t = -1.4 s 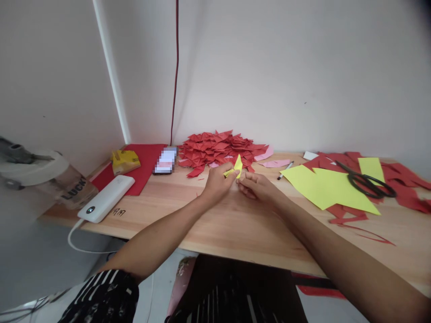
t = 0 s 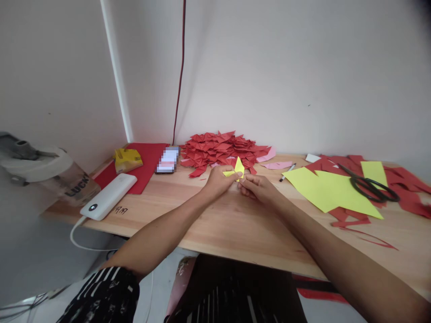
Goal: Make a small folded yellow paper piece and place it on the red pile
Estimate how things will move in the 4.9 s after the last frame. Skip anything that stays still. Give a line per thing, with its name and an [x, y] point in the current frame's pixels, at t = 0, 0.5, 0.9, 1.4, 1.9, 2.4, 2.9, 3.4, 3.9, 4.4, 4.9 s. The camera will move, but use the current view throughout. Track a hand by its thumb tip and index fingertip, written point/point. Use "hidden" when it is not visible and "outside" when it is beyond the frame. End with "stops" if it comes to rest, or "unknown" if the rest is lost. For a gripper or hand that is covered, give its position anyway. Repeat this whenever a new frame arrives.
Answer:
small folded yellow paper piece: [238, 168] [238, 168] [238, 169] [240, 167] [242, 168] [242, 173] [243, 175] [246, 174] [247, 170] [244, 175] [244, 177]
left hand: [242, 173]/[234, 181] [243, 167]/[231, 180] [242, 170]/[230, 180] [246, 174]/[240, 179] [245, 174]/[238, 177] [236, 174]/[236, 178] [237, 172]/[239, 175] stops
right hand: [239, 179]/[241, 189] [239, 178]/[240, 188] [239, 179]/[242, 189] [242, 178]/[243, 186] [241, 180]/[241, 187] [246, 176]/[245, 170] [249, 175]/[247, 173] [252, 173]/[249, 173] [250, 172]/[252, 173] [247, 173]/[247, 171] [249, 174]/[246, 172]

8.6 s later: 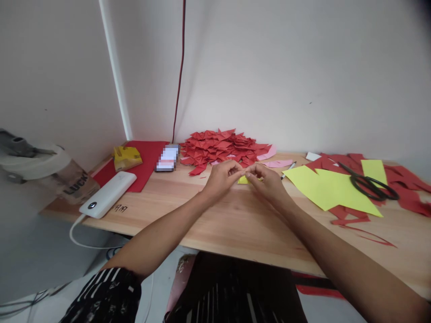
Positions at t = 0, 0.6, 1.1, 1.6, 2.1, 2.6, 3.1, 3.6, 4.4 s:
small folded yellow paper piece: [243, 179] [243, 176] [243, 169] [241, 168] [243, 166] [249, 163] [249, 163] [246, 167] [244, 167]
left hand: [246, 172]/[242, 175] [241, 171]/[241, 174] [240, 169]/[240, 172] [238, 167]/[238, 173] [238, 168]/[238, 175] [243, 171]/[243, 175] [243, 172]/[244, 176] [248, 175]/[248, 175] [242, 172]/[243, 172]

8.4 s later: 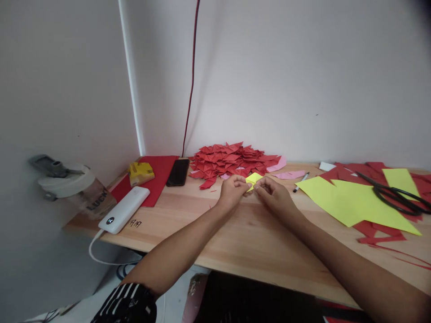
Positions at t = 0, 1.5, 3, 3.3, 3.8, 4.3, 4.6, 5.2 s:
left hand: [254, 185]/[246, 183] [252, 187]/[250, 190] [257, 188]/[250, 190] [252, 184]/[246, 188] [254, 185]/[250, 187] [255, 188]/[254, 188] stops

